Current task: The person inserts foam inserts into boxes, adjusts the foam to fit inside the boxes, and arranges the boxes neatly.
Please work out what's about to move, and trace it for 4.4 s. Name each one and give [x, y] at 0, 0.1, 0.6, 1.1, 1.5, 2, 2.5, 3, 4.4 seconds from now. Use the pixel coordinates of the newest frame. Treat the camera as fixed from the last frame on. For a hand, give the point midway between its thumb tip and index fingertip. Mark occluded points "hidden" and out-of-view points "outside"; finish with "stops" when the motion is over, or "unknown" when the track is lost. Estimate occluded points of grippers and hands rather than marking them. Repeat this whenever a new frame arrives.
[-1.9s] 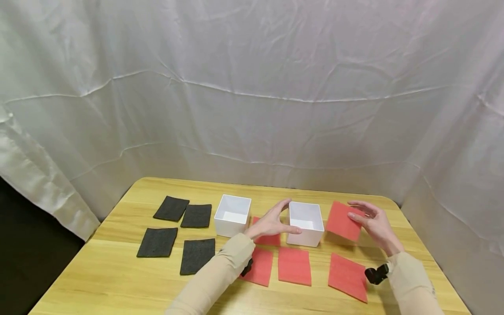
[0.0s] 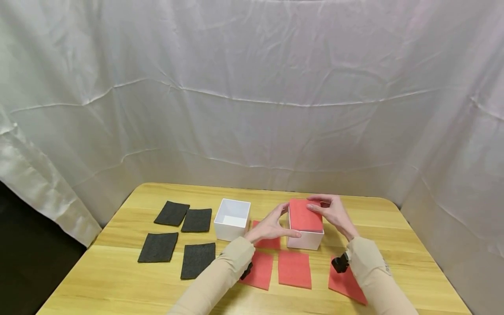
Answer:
right hand: [309, 203] [308, 204] [308, 207] [306, 210] [305, 212] [301, 219] [300, 222] [311, 221] [297, 224]

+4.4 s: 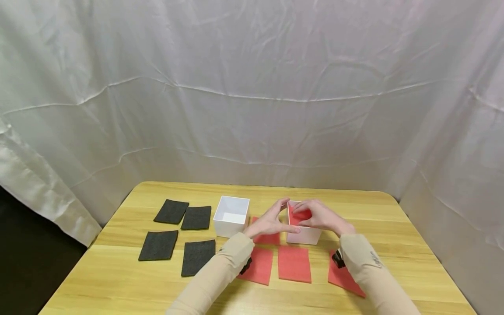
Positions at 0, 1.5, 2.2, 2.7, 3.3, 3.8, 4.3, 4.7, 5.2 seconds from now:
right hand: [296, 220] [321, 210] [342, 239] [343, 249] [341, 253] [341, 255] [340, 257] [342, 259] [343, 255]

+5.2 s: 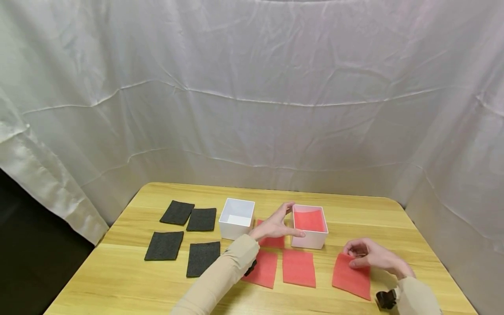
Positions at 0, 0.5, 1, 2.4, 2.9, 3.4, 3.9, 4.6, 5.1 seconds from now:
red foam square: [352, 276] [347, 257] [345, 236] [317, 211] [313, 213] [312, 215] [310, 217] stops
right hand: [348, 260] [349, 242] [352, 223] [323, 197] [316, 199] [314, 200] [312, 204] [310, 210] [303, 217]

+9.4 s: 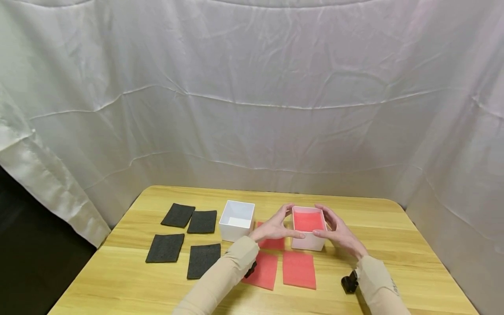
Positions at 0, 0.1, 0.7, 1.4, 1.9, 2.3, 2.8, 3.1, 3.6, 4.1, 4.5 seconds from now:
left hand: [300, 218] [301, 218] [297, 216] [294, 244] [293, 267] [293, 270] [294, 270] [295, 269] [295, 267] [294, 257] [290, 251]

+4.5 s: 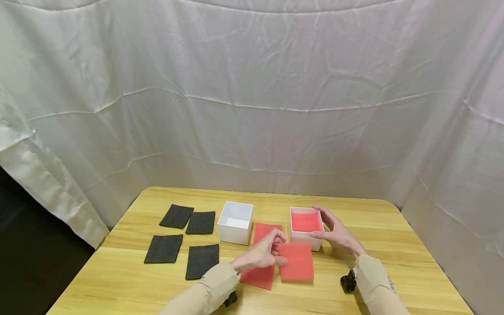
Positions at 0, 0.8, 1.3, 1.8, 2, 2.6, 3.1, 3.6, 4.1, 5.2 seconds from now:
red foam square: [296, 262] [293, 231] [295, 219] [299, 213] [302, 213] [306, 215] [307, 218] stops
left hand: [288, 251] [282, 226] [285, 214] [290, 207] [293, 205] [299, 204] [301, 208] [301, 209] [301, 212] [307, 217]

